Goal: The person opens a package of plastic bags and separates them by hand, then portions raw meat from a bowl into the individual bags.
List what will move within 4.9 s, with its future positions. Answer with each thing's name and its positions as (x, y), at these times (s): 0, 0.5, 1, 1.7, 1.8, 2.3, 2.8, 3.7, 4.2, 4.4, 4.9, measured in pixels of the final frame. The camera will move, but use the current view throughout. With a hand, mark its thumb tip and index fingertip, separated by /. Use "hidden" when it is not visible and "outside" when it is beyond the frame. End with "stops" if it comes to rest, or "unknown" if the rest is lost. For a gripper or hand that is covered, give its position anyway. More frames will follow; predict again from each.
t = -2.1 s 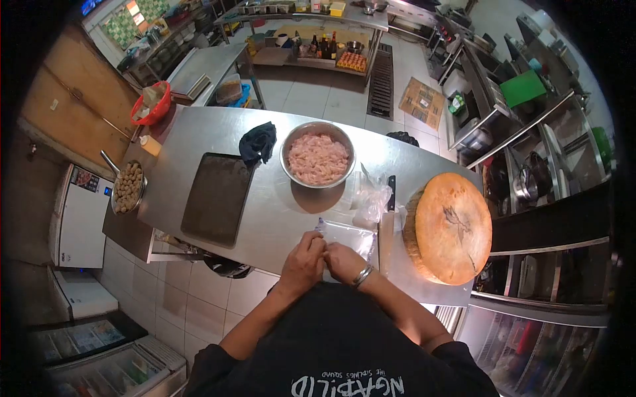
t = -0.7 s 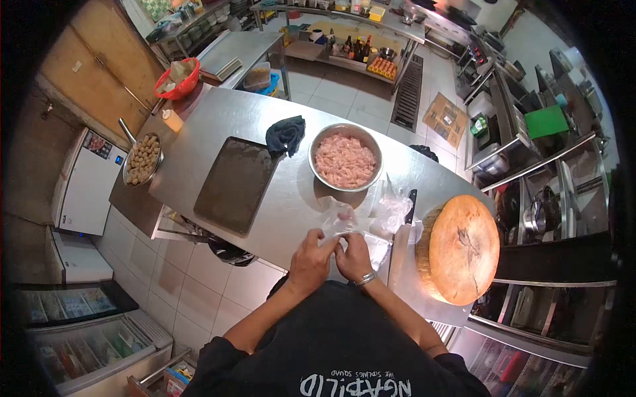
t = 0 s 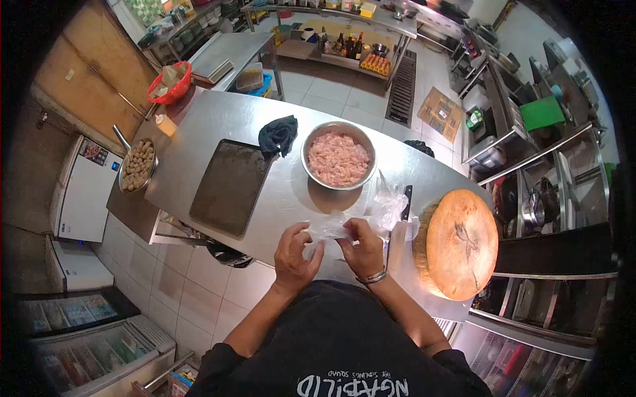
clear plastic bag: (326, 227) (312, 250) (323, 230) (330, 224) (331, 222) (319, 235) (298, 226) (305, 206) (310, 201) (311, 198) (312, 194)
raw meat pieces: (338, 159) (338, 159) (338, 159) (338, 159) (338, 159) (338, 159) (338, 159) (335, 159) (339, 165) (339, 160) (313, 180)
left hand: (312, 238)/(309, 232) (294, 240)/(298, 234) (305, 237)/(311, 228) (327, 259)/(340, 241) (331, 253)/(339, 235) (303, 246)/(307, 237) (285, 233)/(289, 219) (300, 217)/(294, 197) (303, 211)/(298, 192) (307, 207)/(302, 189) (310, 201)/(302, 177)
right hand: (339, 238)/(347, 225) (336, 255)/(332, 254) (338, 241)/(330, 227) (332, 253)/(333, 251) (334, 247)/(334, 246) (339, 234)/(333, 228) (340, 181)/(335, 149) (337, 148)/(337, 142) (344, 167)/(342, 160) (347, 154)/(343, 150) (316, 166)/(312, 160)

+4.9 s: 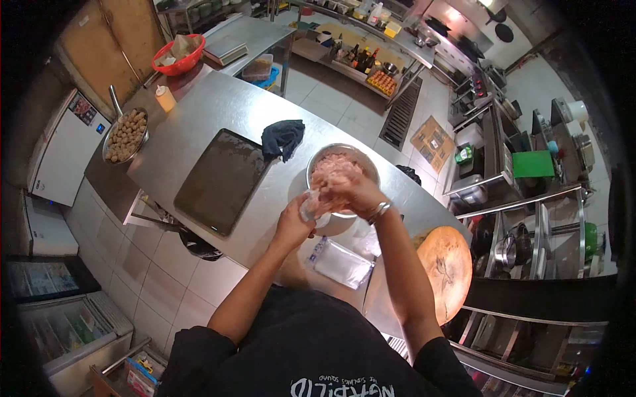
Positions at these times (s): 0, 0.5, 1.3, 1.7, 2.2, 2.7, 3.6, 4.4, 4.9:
clear plastic bag: (314, 210) (307, 213) (305, 219) (309, 214) (313, 220) (301, 219) stops
raw meat pieces: (322, 198) (309, 209) (333, 182) (335, 189) (344, 184) (341, 188) (335, 187) (313, 194) (303, 203)
left hand: (311, 218)/(307, 191) (309, 222)/(305, 192) (302, 229)/(302, 200) (303, 228)/(302, 194) (307, 229)/(301, 203) (296, 227)/(292, 199) (305, 227)/(303, 197) (302, 220)/(300, 191) (298, 223)/(290, 187)
right hand: (329, 186)/(324, 177) (315, 204)/(313, 194) (340, 200)/(332, 164) (337, 202)/(329, 184) (355, 178)/(358, 161) (353, 186)/(357, 172) (341, 203)/(339, 192) (319, 199)/(316, 185) (311, 199)/(311, 191)

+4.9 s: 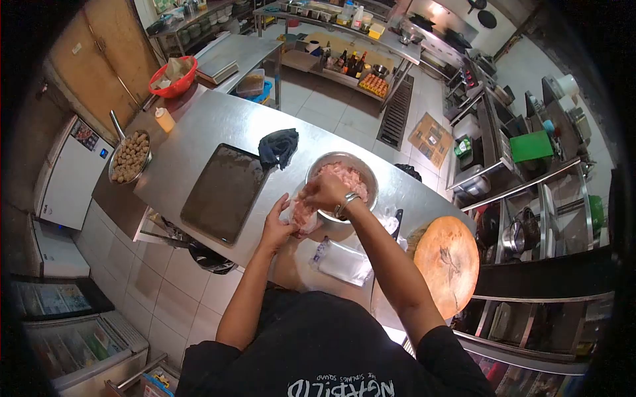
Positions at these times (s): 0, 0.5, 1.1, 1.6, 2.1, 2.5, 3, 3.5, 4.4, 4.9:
clear plastic bag: (302, 216) (299, 215) (283, 213) (279, 201) (280, 198) (273, 192) stops
clear plastic bag: hidden hidden hidden hidden hidden hidden (381, 230) (328, 247) (326, 265) (314, 244)
raw meat pieces: (303, 207) (339, 190) stops
left hand: (297, 225)/(287, 192) (296, 235)/(288, 199) (278, 197)/(277, 192) (275, 197)/(270, 198) (289, 199)/(275, 181) (282, 197)/(271, 180) (378, 248)/(385, 231) (321, 235)/(308, 221) (319, 262)/(323, 253) (309, 237)/(309, 227)
right hand: (307, 199)/(306, 192) (322, 189)/(319, 185) (352, 182)/(353, 173) (379, 170)/(381, 161) (376, 170)/(377, 160) (382, 164)/(381, 152) (388, 170)/(387, 158) (398, 186)/(398, 175) (343, 196)/(343, 190) (331, 234)/(326, 230)

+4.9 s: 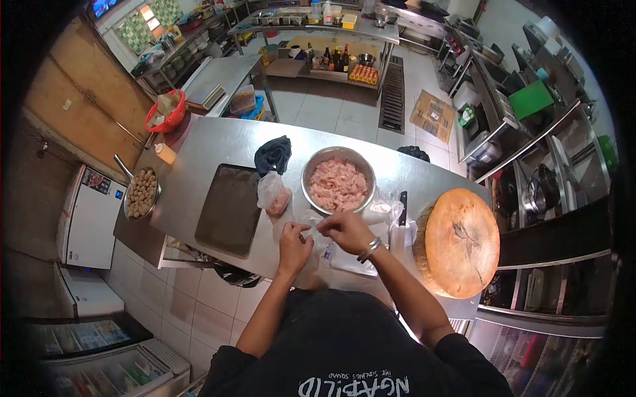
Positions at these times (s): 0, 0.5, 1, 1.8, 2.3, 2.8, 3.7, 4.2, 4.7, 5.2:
clear plastic bag: (314, 241) (309, 217) (327, 219) (317, 227) (296, 236) (299, 226) (308, 226) (302, 224) (302, 227) (299, 229)
raw meat pieces: (338, 185) (338, 185) (338, 185) (338, 185) (331, 185) (337, 190) (335, 182) (301, 217) (300, 225) (332, 188)
left hand: (310, 235)/(308, 226) (315, 237)/(319, 232) (333, 248)/(333, 246) (314, 245)/(316, 241) (288, 240)/(283, 228) (292, 236)/(287, 214) (302, 233)/(297, 209) stops
right hand: (327, 228)/(321, 225) (322, 224)/(312, 215) (324, 229)/(318, 218) (319, 241)/(322, 234) (343, 197)/(331, 167) (346, 192)/(342, 179) (336, 175)/(328, 166) (299, 226)/(294, 217) (306, 221)/(306, 217) (330, 210)/(313, 187)

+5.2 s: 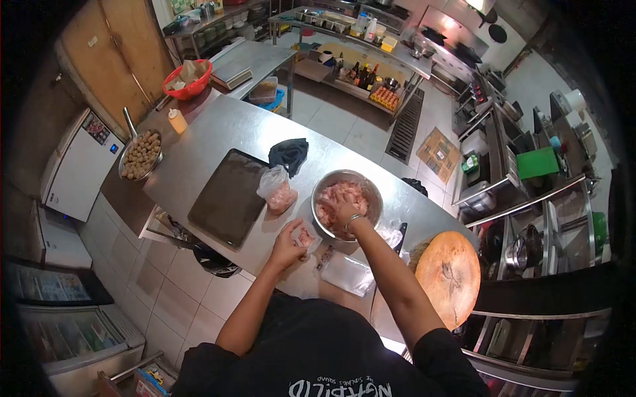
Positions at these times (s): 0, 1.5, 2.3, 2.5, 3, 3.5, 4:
clear plastic bag: (304, 236) (306, 233) (301, 234) (303, 235) (300, 232) (293, 225) (289, 221)
raw meat pieces: (340, 203) (366, 197) (303, 230) (347, 215) stops
left hand: (305, 246)/(303, 218) (305, 239)/(303, 219) (303, 241)/(296, 215) (304, 239)/(295, 212) (304, 251)/(282, 220) (299, 216)/(292, 211) (289, 208)/(278, 190)
right hand: (333, 224)/(323, 198) (360, 207)/(358, 199) (306, 223)/(307, 217) (311, 225)/(308, 219) (330, 209)/(326, 204) (358, 218)/(358, 212) (377, 212)/(377, 205)

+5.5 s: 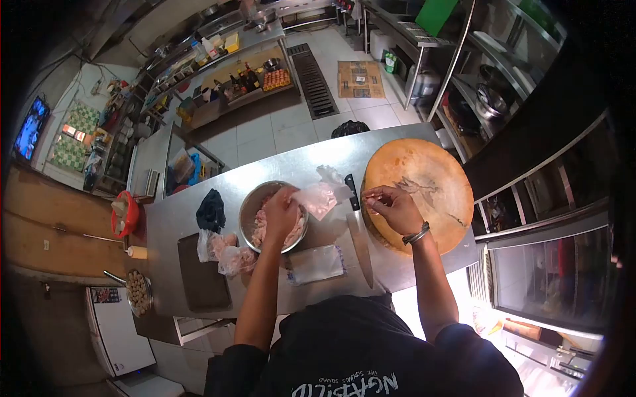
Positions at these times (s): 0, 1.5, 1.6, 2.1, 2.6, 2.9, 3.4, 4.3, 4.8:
clear plastic bag: (316, 199) (268, 278) (268, 280) (276, 283) (276, 289) (282, 284) (289, 280) (286, 272) (260, 305)
left hand: (294, 199)/(297, 189) (255, 289)/(261, 285) (260, 288)/(267, 284) (286, 292)/(289, 299) (256, 286)/(257, 284) (282, 295)/(265, 283) (279, 305)/(277, 303) (283, 299)/(276, 278) (253, 315)/(244, 298)
right hand: (368, 199)/(365, 194) (288, 295)/(277, 298) (285, 287)/(270, 288) (278, 276)/(276, 267) (291, 283)/(294, 277) (295, 279)/(301, 269) (303, 269)/(310, 259) (292, 279)/(292, 277) (292, 231)/(261, 207)

